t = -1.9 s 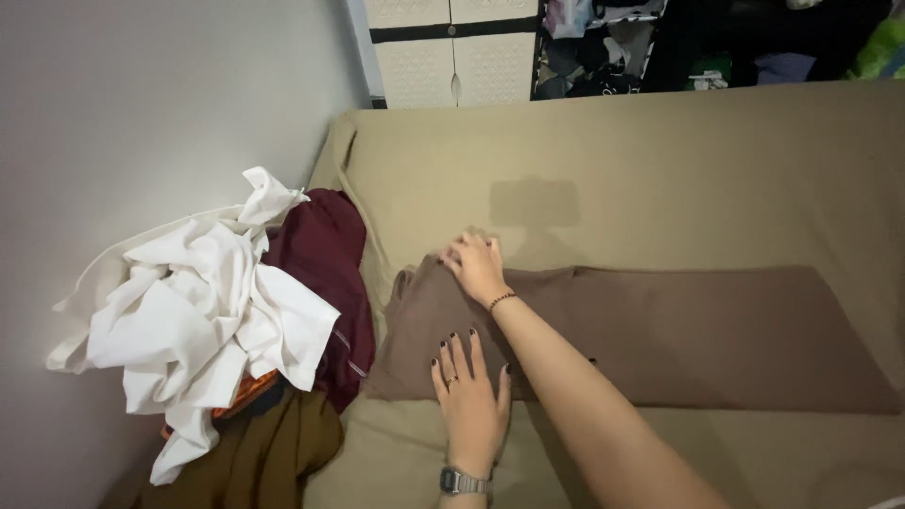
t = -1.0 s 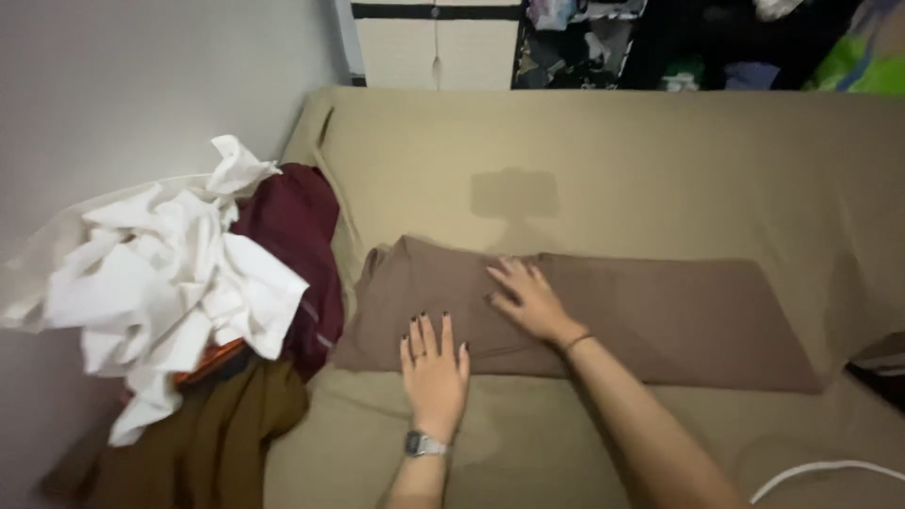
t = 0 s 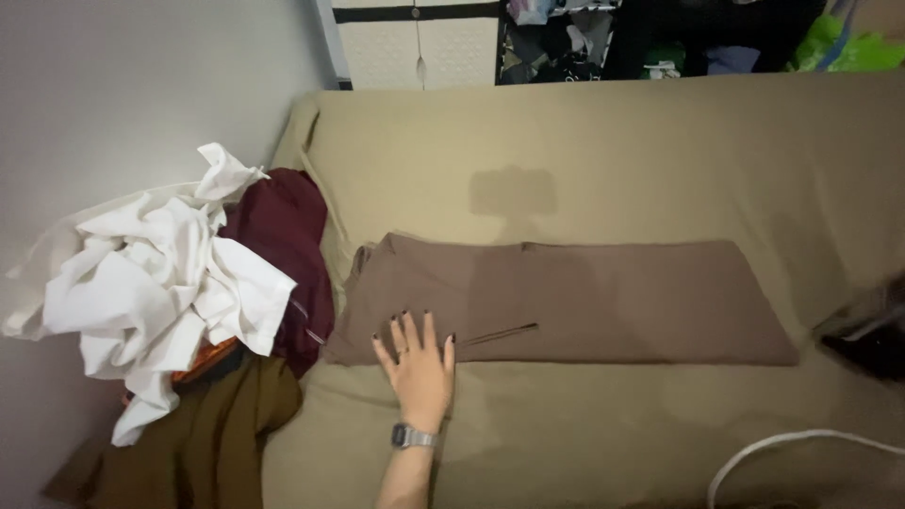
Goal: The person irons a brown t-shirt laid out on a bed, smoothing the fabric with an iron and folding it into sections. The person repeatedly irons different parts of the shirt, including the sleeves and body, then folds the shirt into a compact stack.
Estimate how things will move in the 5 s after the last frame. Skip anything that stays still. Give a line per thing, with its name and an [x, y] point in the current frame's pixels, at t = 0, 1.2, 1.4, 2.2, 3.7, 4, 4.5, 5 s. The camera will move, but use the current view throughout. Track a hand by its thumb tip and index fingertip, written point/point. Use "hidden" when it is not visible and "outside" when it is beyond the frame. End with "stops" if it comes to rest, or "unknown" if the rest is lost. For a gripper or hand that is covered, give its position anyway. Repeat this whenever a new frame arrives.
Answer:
black and silver clothes iron: hidden [493, 293] [497, 281] [492, 301] [466, 283] [461, 273] [452, 258] [554, 272]
left hand: [449, 341]/[424, 315] [422, 352]/[415, 359] [420, 353]/[420, 364] [423, 356]/[389, 346] [426, 362]/[410, 322] [428, 363]/[418, 331] [427, 360]/[418, 329] [415, 350]/[416, 329]

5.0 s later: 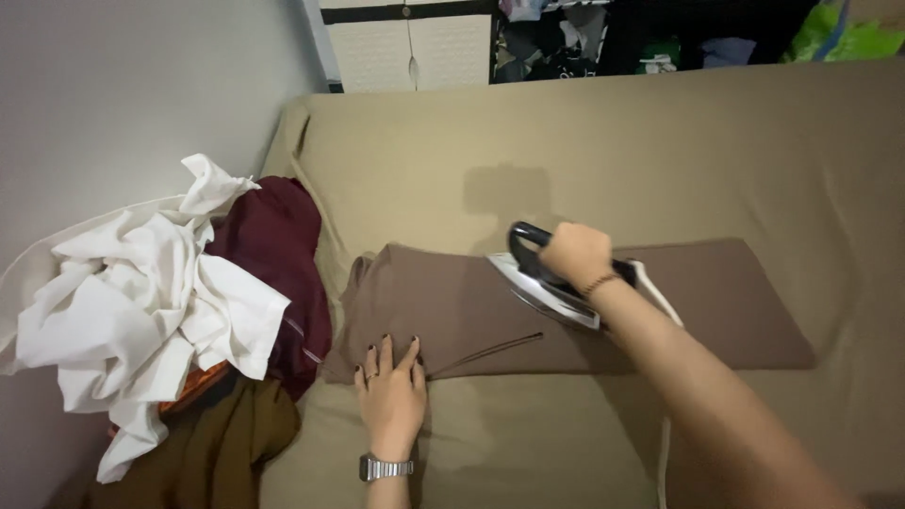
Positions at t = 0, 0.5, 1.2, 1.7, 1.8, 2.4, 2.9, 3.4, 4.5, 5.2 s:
brown t-shirt: [563, 336] [563, 336] [563, 336] [563, 336] [563, 336] [622, 323] [757, 333] [756, 324] [733, 314] [733, 314]
black and silver clothes iron: [559, 280] [564, 276] [679, 272] [757, 284] [793, 285] outside outside outside outside outside
left hand: [416, 366]/[416, 343] [465, 360]/[455, 326] [464, 363]/[458, 331] [455, 359]/[450, 330] [436, 352]/[429, 330] [357, 369]/[330, 400] [593, 329]/[586, 293] [641, 351]/[634, 322] [576, 309]/[551, 277] [507, 248]/[502, 265]
right hand: [542, 248]/[557, 251] [561, 245]/[566, 255] [679, 242]/[691, 251] [779, 252]/[802, 272] [826, 259]/[842, 274] outside outside outside stops

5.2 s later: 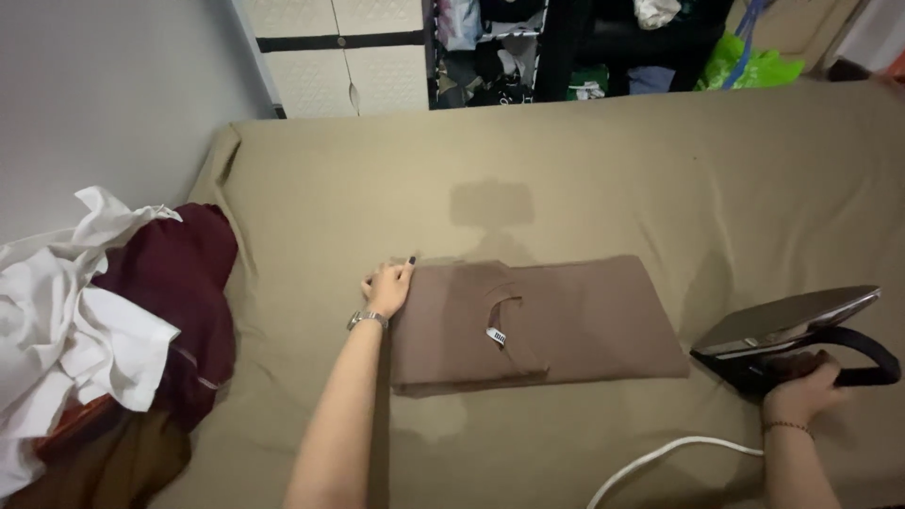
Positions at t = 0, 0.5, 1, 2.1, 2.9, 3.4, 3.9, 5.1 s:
black and silver clothes iron: [789, 339] [644, 328] [427, 330] [458, 350] [494, 338] [507, 324] [508, 304] [431, 363]
left hand: [411, 262]/[411, 279] [406, 388]/[397, 346] [390, 395]/[382, 379] [388, 396]/[388, 351] [389, 392]/[396, 353] [387, 392]/[397, 351] [385, 390]/[397, 351] [384, 395]/[372, 379]
right hand: [826, 359]/[828, 368] [631, 293]/[641, 303] [407, 282]/[414, 243] [438, 305]/[440, 266] [473, 290]/[477, 254] [495, 277]/[505, 245] [498, 256]/[507, 227] [419, 317]/[423, 268]

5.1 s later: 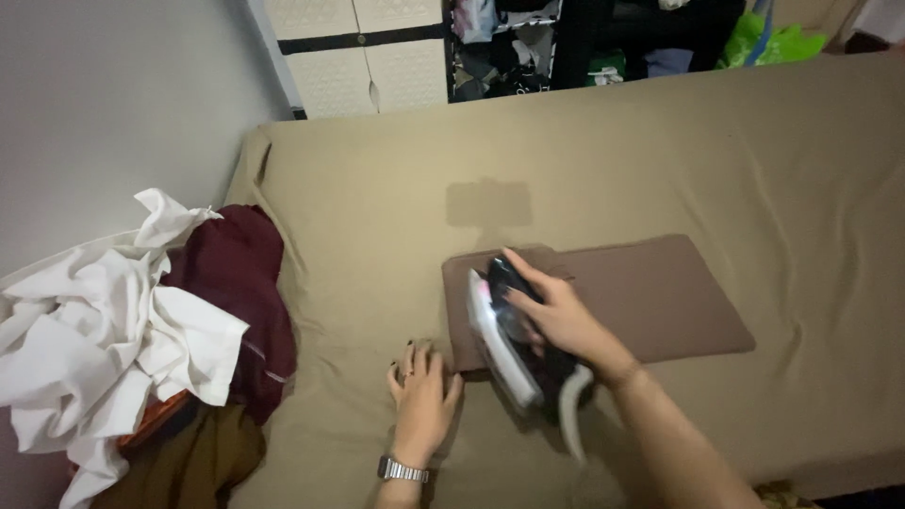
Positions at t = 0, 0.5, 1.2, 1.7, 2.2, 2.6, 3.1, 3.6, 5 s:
black and silver clothes iron: [520, 339] [491, 355] [492, 336] [496, 321] [526, 322] [521, 303] [562, 332] [558, 294] [624, 362]
left hand: [458, 377]/[445, 362] [412, 364]/[390, 338] [413, 361]/[395, 328] [463, 377]/[455, 335] [463, 377]/[460, 336] [473, 375]/[460, 338] [465, 378]/[459, 339] [462, 377]/[459, 342] [462, 375]/[448, 380]
right hand: [509, 295]/[504, 249] [474, 316]/[474, 273] [471, 293]/[462, 253] [479, 276]/[476, 240] [508, 278]/[500, 242] [503, 260]/[504, 227] [543, 284]/[539, 246] [546, 247]/[550, 218] [610, 336]/[592, 283]

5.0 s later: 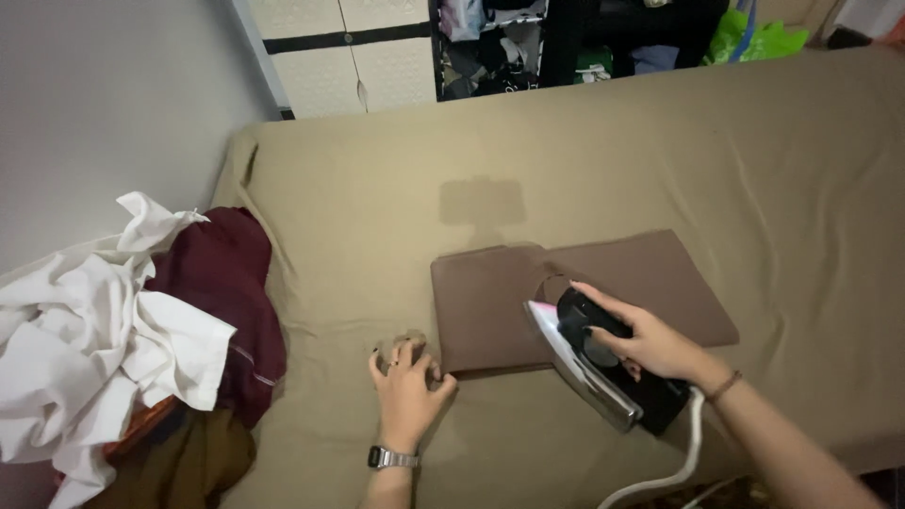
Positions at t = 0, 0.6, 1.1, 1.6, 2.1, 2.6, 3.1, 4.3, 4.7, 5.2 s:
black and silver clothes iron: [608, 359] [563, 353] [547, 333] [540, 327] [529, 339] [515, 348] [504, 321] [562, 329] [576, 350] [564, 293]
left hand: [449, 376]/[436, 382] [445, 375]/[436, 380] [449, 377]/[440, 382] [447, 381]/[441, 378] [391, 365]/[392, 355] [382, 376]/[393, 349] [445, 360]/[423, 353] [452, 378]/[460, 356] [460, 382]/[460, 345] [462, 383]/[461, 346]
right hand: [594, 334]/[576, 282] [571, 346]/[547, 326] [541, 323]/[551, 321] [532, 311]/[541, 313] [521, 322]/[523, 318] [514, 337]/[521, 332] [504, 298]/[508, 297] [550, 307]/[560, 309] [552, 325]/[538, 290] [547, 240]/[545, 222]

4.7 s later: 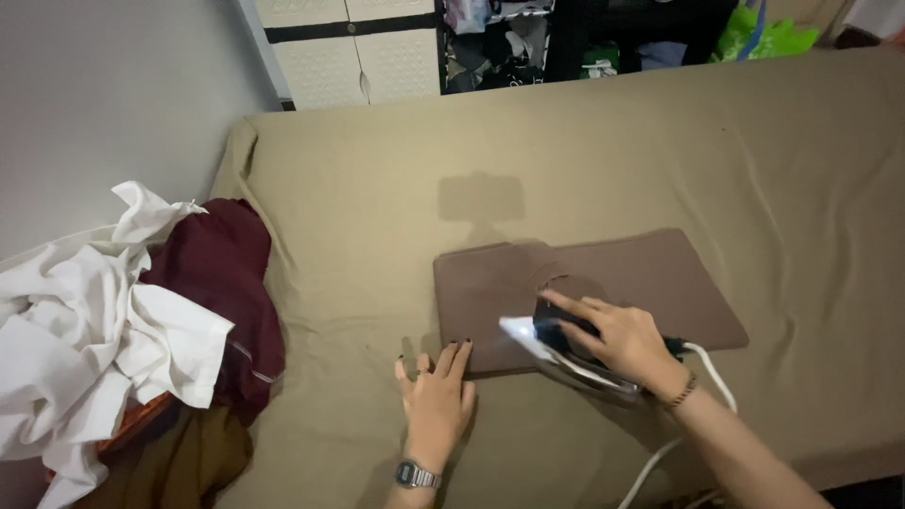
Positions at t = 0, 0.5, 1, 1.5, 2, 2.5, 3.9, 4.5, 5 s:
black and silver clothes iron: [587, 351] [573, 291] [606, 356] [600, 322] [634, 356] [605, 292] [664, 295] [668, 288] [688, 318]
right hand: [563, 325]/[548, 288] [558, 237]/[555, 218] [592, 300]/[593, 270] [591, 268]/[588, 244] [620, 301]/[623, 272] [590, 239]/[591, 220] [664, 255]/[651, 224] [670, 246]/[661, 216] [693, 278]/[678, 236]

